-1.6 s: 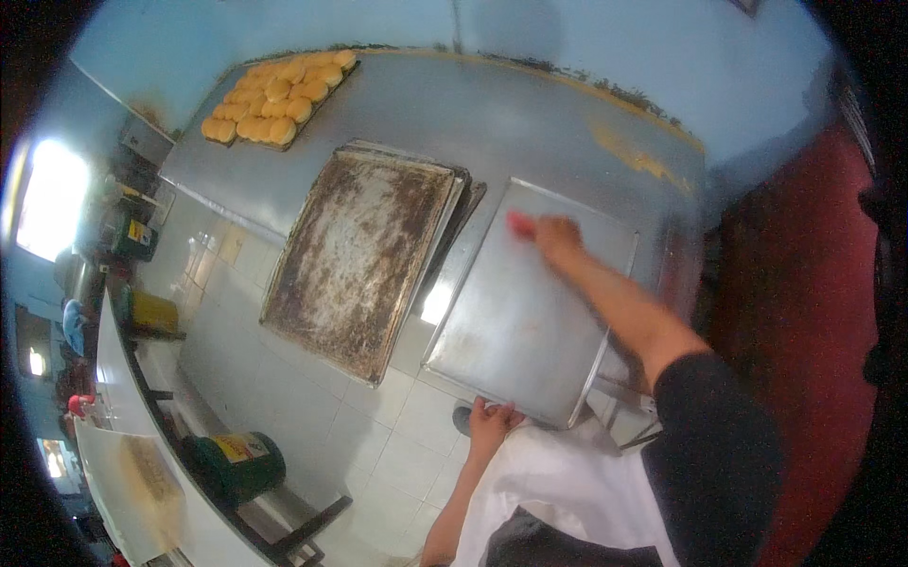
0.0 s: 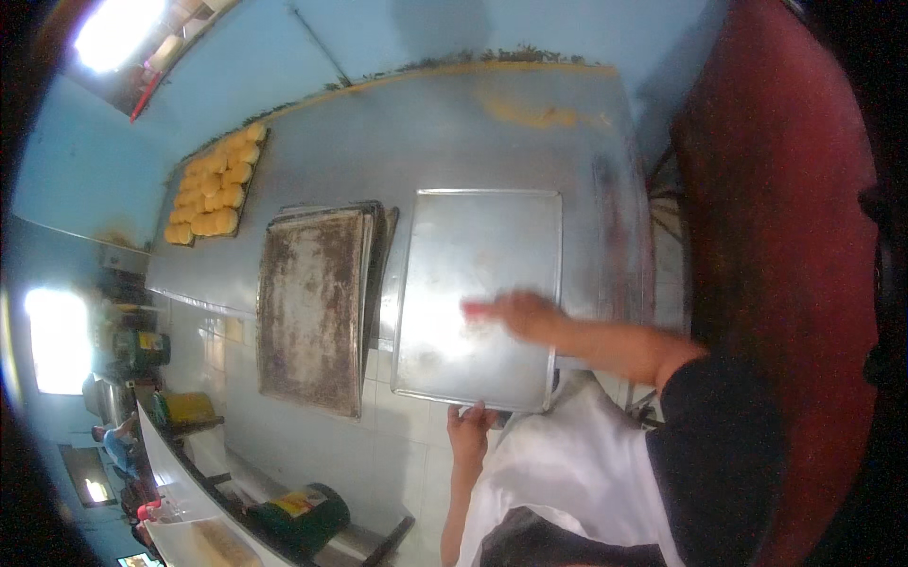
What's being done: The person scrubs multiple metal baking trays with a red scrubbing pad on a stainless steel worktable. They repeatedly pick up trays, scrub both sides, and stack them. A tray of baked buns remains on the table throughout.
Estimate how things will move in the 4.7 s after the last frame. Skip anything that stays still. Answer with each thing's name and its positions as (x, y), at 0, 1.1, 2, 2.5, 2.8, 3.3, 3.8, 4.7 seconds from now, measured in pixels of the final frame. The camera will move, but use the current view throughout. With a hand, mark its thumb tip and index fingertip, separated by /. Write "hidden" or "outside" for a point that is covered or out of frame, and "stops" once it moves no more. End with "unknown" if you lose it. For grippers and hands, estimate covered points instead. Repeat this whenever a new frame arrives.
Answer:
red plastic scraper: (480, 310) (490, 315) (526, 223) (497, 307) (521, 221) (489, 235) (626, 34) (461, 348)
shiny metal baking tray: (478, 295) (482, 287) (480, 290) (482, 278) (480, 286) (481, 284) (453, 280) (310, 349)
left hand: (480, 403)/(470, 397) (477, 403)/(467, 399) (484, 400)/(472, 389) (484, 390)/(475, 376) (484, 397)/(475, 389) (481, 401)/(472, 395) (399, 379)/(414, 358) (290, 434)/(302, 414)
right hand: (497, 303)/(481, 295) (507, 320)/(492, 304) (537, 232)/(509, 214) (515, 327)/(494, 316) (529, 243)/(508, 230) (516, 238)/(488, 227) (621, 43)/(637, 31) (485, 346)/(472, 339)

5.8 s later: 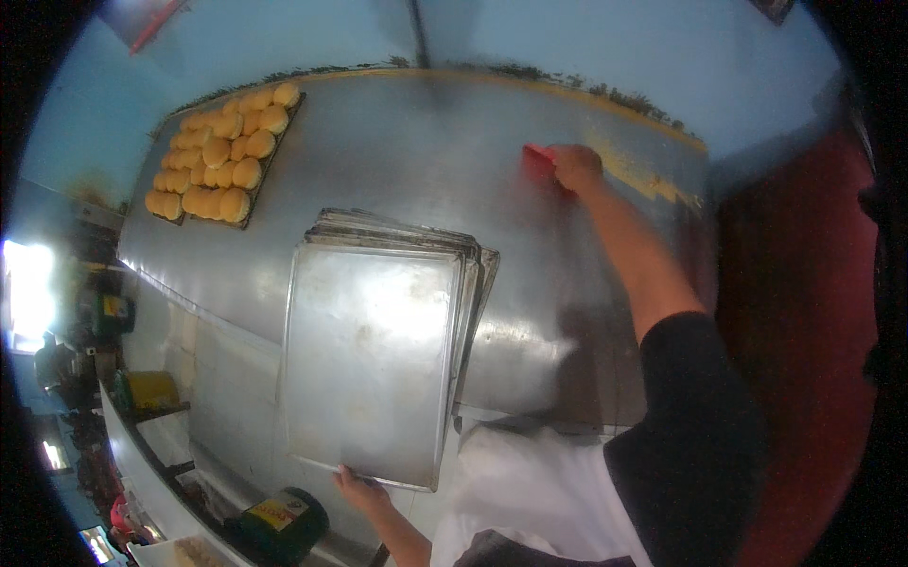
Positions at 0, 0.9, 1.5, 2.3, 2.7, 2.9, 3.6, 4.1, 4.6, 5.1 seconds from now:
red plastic scraper: (539, 157) (584, 296) (640, 299) (646, 182) (654, 423) (665, 367) (679, 293) (647, 421) (645, 199) (660, 308)
left hand: (340, 467)/(338, 463) (410, 506)/(416, 509) (441, 491)/(436, 494) (442, 498)/(432, 501) (447, 472)/(438, 475) (432, 482)/(425, 482) (420, 487)/(414, 481) (417, 482)/(420, 478) (422, 492)/(412, 492) (434, 494)/(427, 492)
right hand: (556, 161)/(551, 155) (610, 307)/(601, 290) (666, 304)/(662, 296) (665, 194)/(661, 184) (681, 408)/(673, 403) (677, 379)/(676, 364) (697, 291)/(691, 277) (662, 421)/(657, 408) (672, 208)/(663, 195) (676, 311)/(676, 294)

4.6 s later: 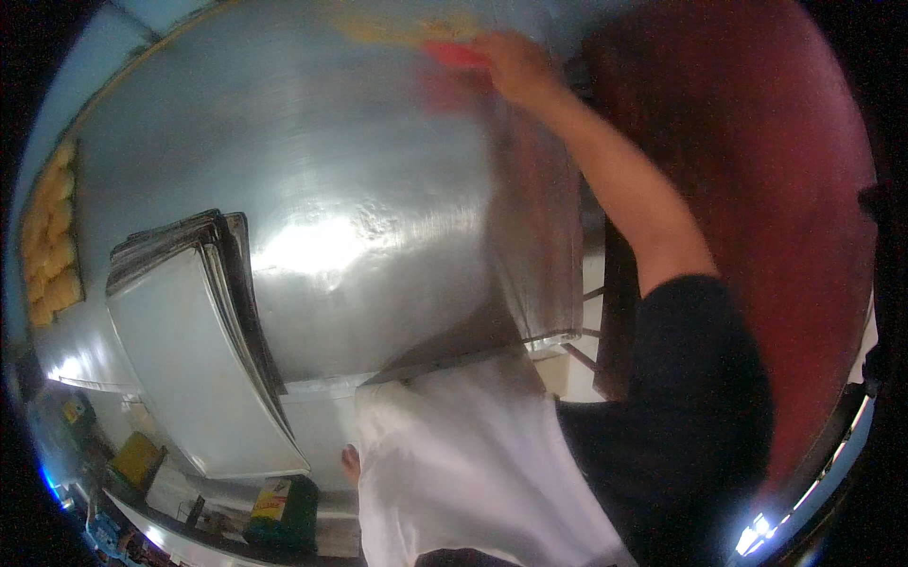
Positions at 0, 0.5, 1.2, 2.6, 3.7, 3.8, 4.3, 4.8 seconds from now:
red plastic scraper: (455, 55) (510, 187) (478, 100) (489, 116) stops
shiny metal baking tray: (196, 369) (196, 369) (201, 373) (225, 394) (360, 352) (337, 333) (314, 317) (323, 316)
stack of worn metal baking trays: (163, 244) (163, 244) (163, 244) (221, 385) (339, 343) (320, 326) (274, 309) (282, 308)
left hand: (348, 448)/(343, 448) (358, 446)/(355, 444) (234, 460)/(247, 447) (233, 466)/(246, 457) (358, 520)/(302, 524) (344, 513)/(294, 504) (343, 515)/(296, 493) (328, 519)/(297, 497)
right hand: (487, 56)/(469, 43) (528, 189)/(522, 168) (446, 171)/(432, 124) (167, 297)/(179, 251) (372, 170)/(340, 140) (371, 151)/(337, 130) (352, 114)/(317, 102) (366, 100)/(325, 84)

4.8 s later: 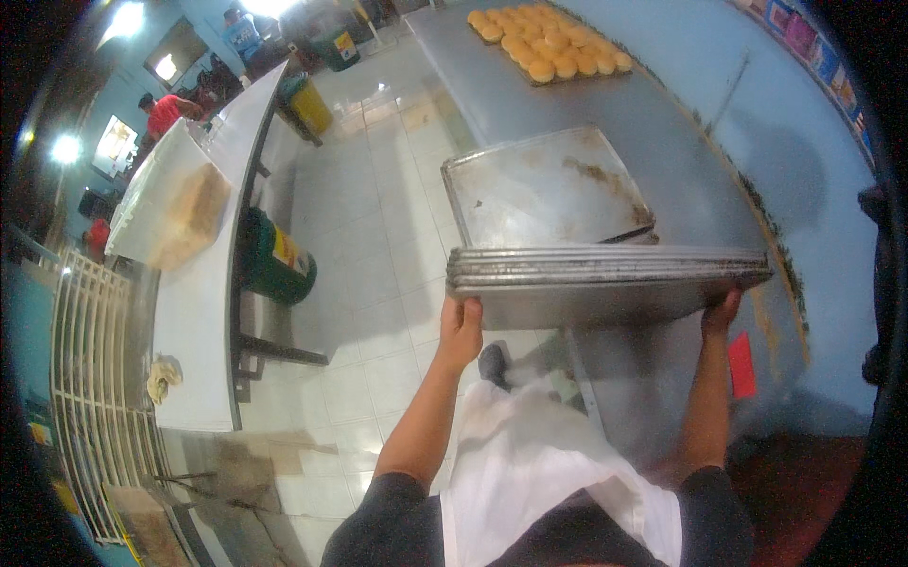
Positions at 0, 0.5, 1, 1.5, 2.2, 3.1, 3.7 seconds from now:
shiny metal baking tray: (603, 301) (605, 318) (608, 310) (570, 342) (570, 357) (782, 434) hidden
stack of worn metal baking trays: (603, 269) (605, 291) (606, 279) (567, 342) (570, 357) (767, 360) hidden
left hand: (468, 301)/(470, 273) (470, 327)/(467, 294) (486, 318)/(483, 296) (468, 334)/(472, 346) (465, 357)/(475, 360) (586, 390)/(623, 360) (779, 405)/(802, 330)
right hand: (737, 289)/(730, 265) (742, 297)/(734, 276) (726, 297)/(724, 267) (669, 296)/(679, 313) (564, 434)/(561, 422) (689, 546)/(713, 535) unknown

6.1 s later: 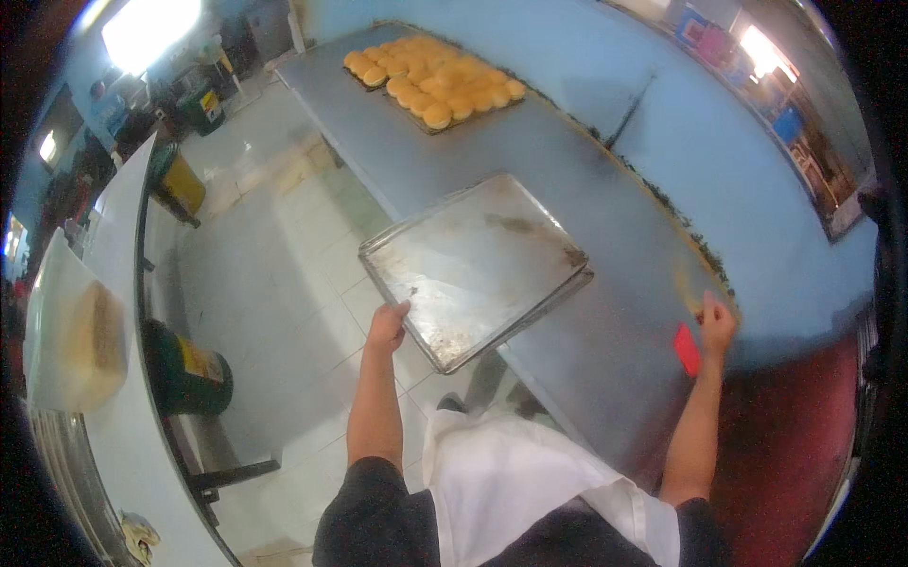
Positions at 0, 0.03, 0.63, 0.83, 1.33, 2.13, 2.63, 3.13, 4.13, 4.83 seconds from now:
stack of stained metal baking trays: (474, 268) (476, 270) (444, 296) (443, 284) (504, 278) (480, 316) (484, 336) (505, 341) (781, 370) hidden
left hand: (408, 301)/(411, 303) (413, 301)/(415, 304) (361, 338)/(364, 340) (362, 333)/(360, 334) (404, 309)/(371, 281) (387, 321)/(379, 335) (390, 345)/(381, 355) (389, 348)/(391, 351) (719, 405)/(728, 341) (673, 385)/(663, 329)
right hand: (718, 297)/(712, 314) (704, 297)/(700, 314) (493, 224)/(515, 226) (486, 224)/(510, 222) (602, 240)/(602, 227) (562, 259)/(582, 270) (566, 350)/(572, 359) (504, 388)/(500, 380) (743, 510)/(767, 475) unknown

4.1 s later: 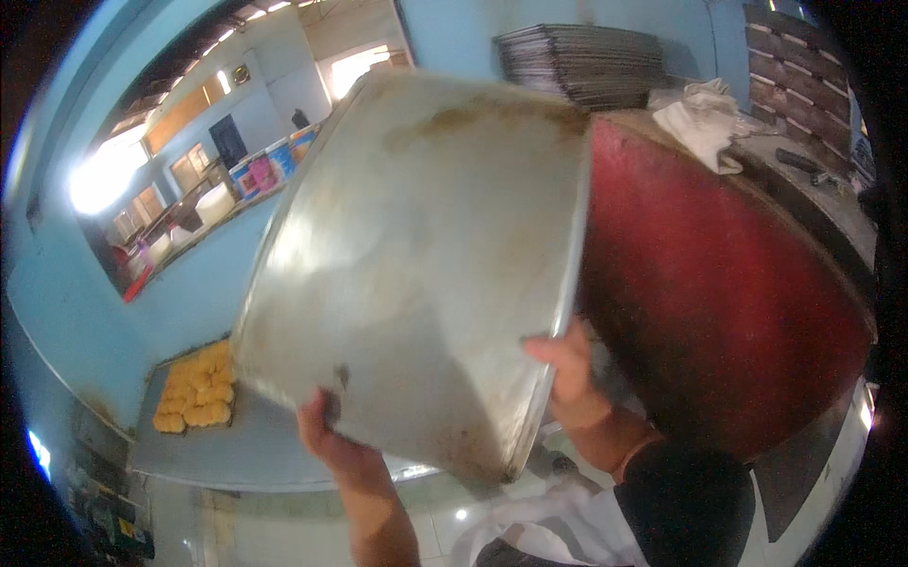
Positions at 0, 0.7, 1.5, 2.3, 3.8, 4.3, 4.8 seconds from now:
stack of stained metal baking trays: (418, 269) outside (586, 18) (586, 22) hidden hidden hidden
left hand: (310, 390)/(320, 347) (467, 350)/(426, 338) (467, 411)/(435, 406) (492, 422)/(455, 417) outside unknown
right hand: (534, 341)/(526, 296) outside (594, 5)/(620, 4) (544, 10)/(584, 4) unknown

